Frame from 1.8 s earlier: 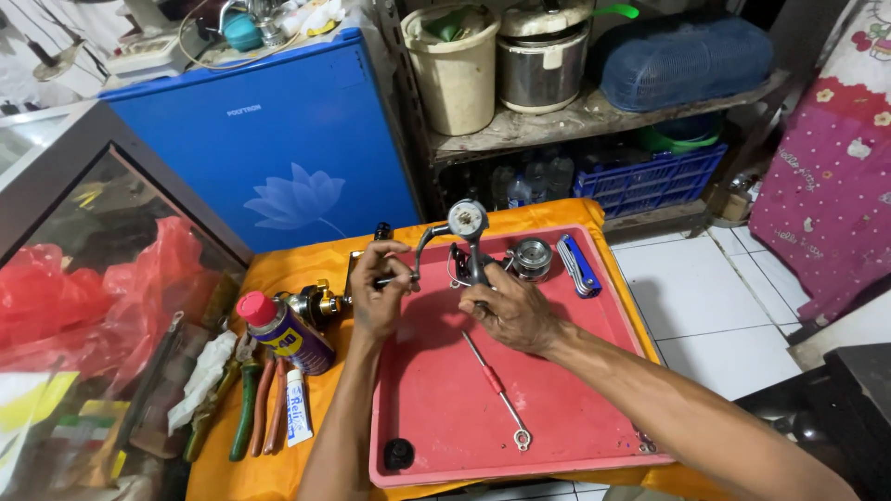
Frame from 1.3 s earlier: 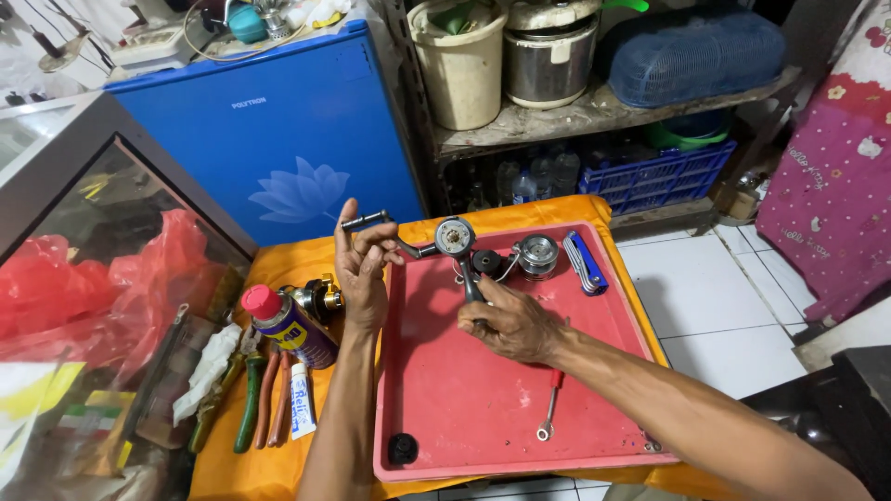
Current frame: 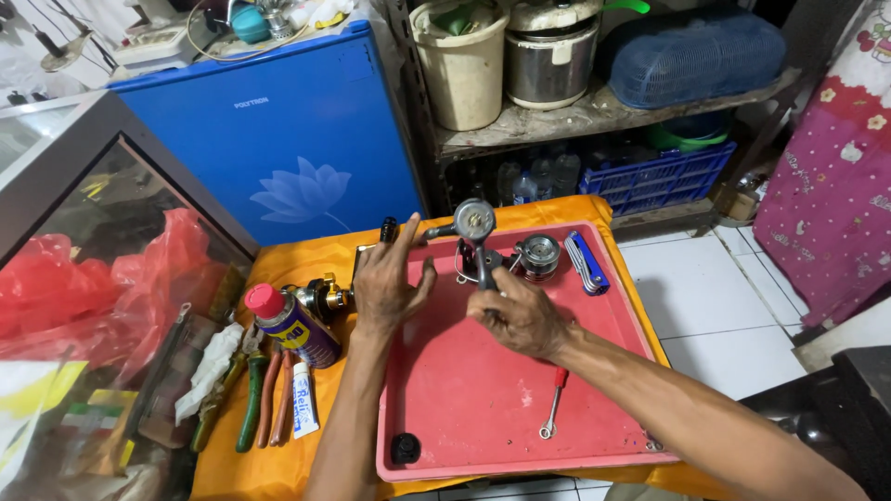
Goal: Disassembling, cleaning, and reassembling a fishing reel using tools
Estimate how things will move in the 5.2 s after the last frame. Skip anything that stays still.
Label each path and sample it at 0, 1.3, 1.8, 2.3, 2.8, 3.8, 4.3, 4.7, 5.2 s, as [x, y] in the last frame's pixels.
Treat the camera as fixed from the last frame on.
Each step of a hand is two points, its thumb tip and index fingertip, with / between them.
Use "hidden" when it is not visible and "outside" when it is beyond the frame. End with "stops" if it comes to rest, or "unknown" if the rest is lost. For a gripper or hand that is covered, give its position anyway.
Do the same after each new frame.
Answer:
grey spinning reel body with crank: [475, 224] [452, 302] [454, 301] [455, 296] [455, 293] [465, 299] stops
left hand: [424, 259]/[414, 218] [470, 321]/[464, 299] [471, 335]/[462, 260] [470, 324]/[457, 268] [479, 311]/[464, 263] [448, 315]/[473, 285] [443, 316]/[477, 280] [455, 274]/[484, 289] [454, 278]/[474, 293]
right hand: [475, 316]/[475, 313] [464, 326]/[468, 269] [469, 291]/[456, 264] [478, 292]/[472, 267] [471, 303]/[472, 265] [460, 318]/[468, 272] [455, 325]/[464, 278] stops

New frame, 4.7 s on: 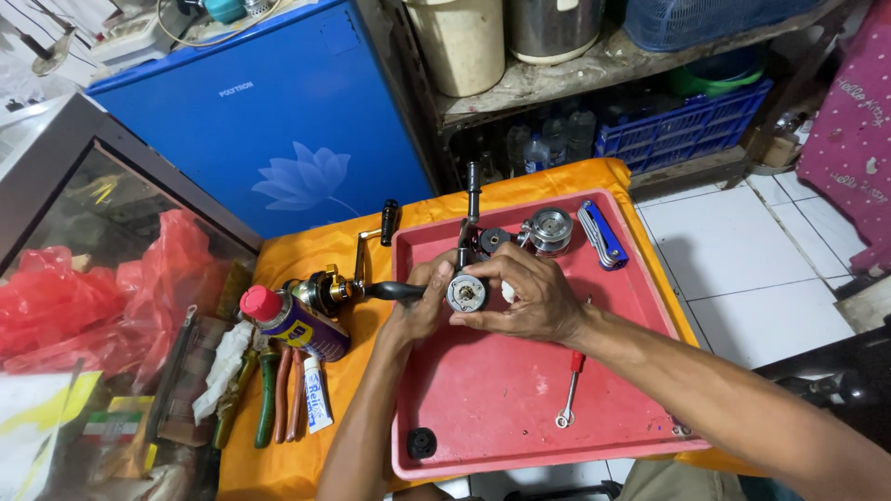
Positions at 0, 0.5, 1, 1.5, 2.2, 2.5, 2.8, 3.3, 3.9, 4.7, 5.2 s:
grey spinning reel body with crank: [465, 291] [465, 289] [465, 289] [468, 291] [468, 285] [456, 284] [450, 289] [444, 291] [445, 289] [458, 289] [410, 252]
left hand: [450, 258]/[485, 270] [452, 260]/[476, 275] [450, 258]/[475, 272] [449, 257]/[479, 267] [446, 261]/[468, 267] [458, 268]/[446, 256] [465, 323]/[433, 259] [463, 302]/[456, 272] [461, 287]/[450, 261] [493, 315]/[491, 235] [449, 254]/[414, 222]
right hand: [453, 317]/[462, 269] [456, 312]/[464, 267] [457, 311]/[462, 265] [457, 312]/[465, 267] [460, 308]/[463, 264] [465, 306]/[465, 260] [465, 310]/[463, 267] [469, 312]/[467, 269] [473, 308]/[468, 264] [473, 266]/[461, 246] [590, 177]/[546, 186]

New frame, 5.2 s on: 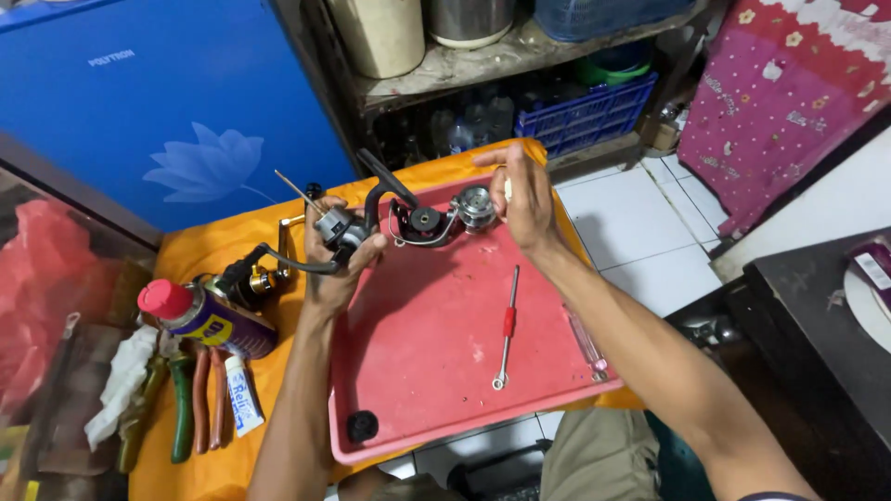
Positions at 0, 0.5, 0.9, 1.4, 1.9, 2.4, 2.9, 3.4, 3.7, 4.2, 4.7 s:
screwdriver shaft with red collar: [510, 321] [502, 314] [463, 289] [482, 262] [516, 262] [520, 275] [528, 267] [496, 309] [445, 394] [517, 356] [461, 381]
right hand: [516, 149]/[475, 160] [496, 323]/[526, 324] [480, 298]/[492, 288] [503, 269]/[493, 271] [530, 272]/[517, 270] [530, 282]/[515, 281] [543, 273]/[526, 273] [512, 318]/[499, 309] [456, 394]/[466, 392] [536, 356]/[541, 358] [470, 390]/[450, 373]

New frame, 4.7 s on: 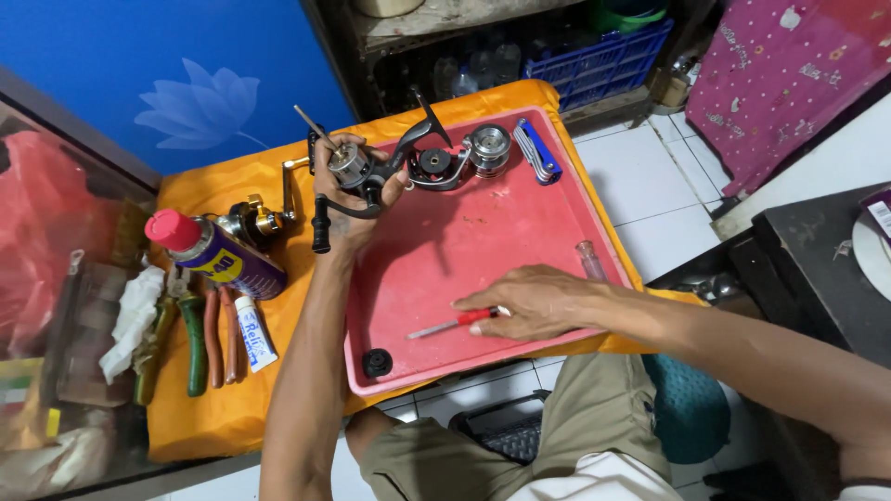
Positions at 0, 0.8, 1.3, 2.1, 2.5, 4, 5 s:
grey spinning reel body with crank: [356, 168] [360, 174] [360, 171] [357, 180] [354, 186] [355, 185] [357, 197]
screwdriver shaft with red collar: [472, 317] [428, 189] [424, 191] [428, 191] [411, 196] [418, 188] [427, 198]
left hand: [406, 169]/[359, 140] [406, 175]/[370, 151] [406, 181]/[364, 147] [395, 167]/[352, 155] [391, 162]/[350, 159] [395, 196]/[355, 157] [394, 190]/[383, 173]
right hand: [478, 330]/[457, 315] [447, 196]/[438, 186] [441, 205]/[435, 193] [444, 205]/[438, 200] [438, 204]/[430, 217] [440, 195]/[426, 198] [444, 192]/[443, 205]

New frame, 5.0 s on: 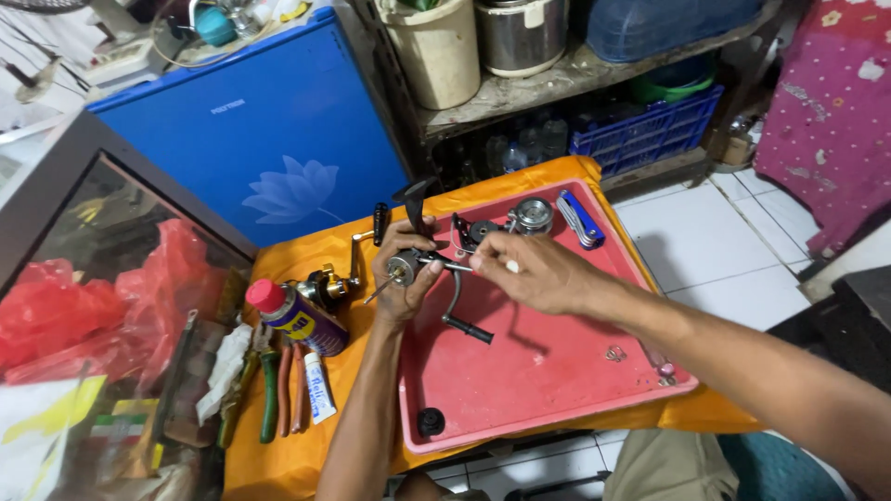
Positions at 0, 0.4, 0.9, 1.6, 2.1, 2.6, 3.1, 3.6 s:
grey spinning reel body with crank: [408, 267] [432, 282] [416, 273] [414, 270] [411, 270] [424, 272] [431, 273] [393, 261]
screwdriver shaft with red collar: [466, 269] [516, 258] [487, 231] [486, 239] [488, 246] [507, 260] [508, 271] [477, 277]
translucent screwdriver handle: [659, 360] [659, 360] [638, 327] [593, 237] [599, 218] [559, 249] [550, 264] [517, 290]
left hand: [439, 262]/[431, 247] [466, 280]/[459, 273] [450, 261]/[445, 260] [446, 264]/[441, 266] [442, 263]/[437, 269] [457, 272]/[450, 273] [463, 276]/[457, 276] [354, 281]/[411, 246]
right hand: [482, 264]/[481, 274] [505, 232]/[518, 253] [629, 339]/[655, 340] [599, 244]/[586, 219] [603, 229]/[579, 206] [563, 252]/[539, 240] [538, 278]/[522, 264] [508, 303]/[486, 269]

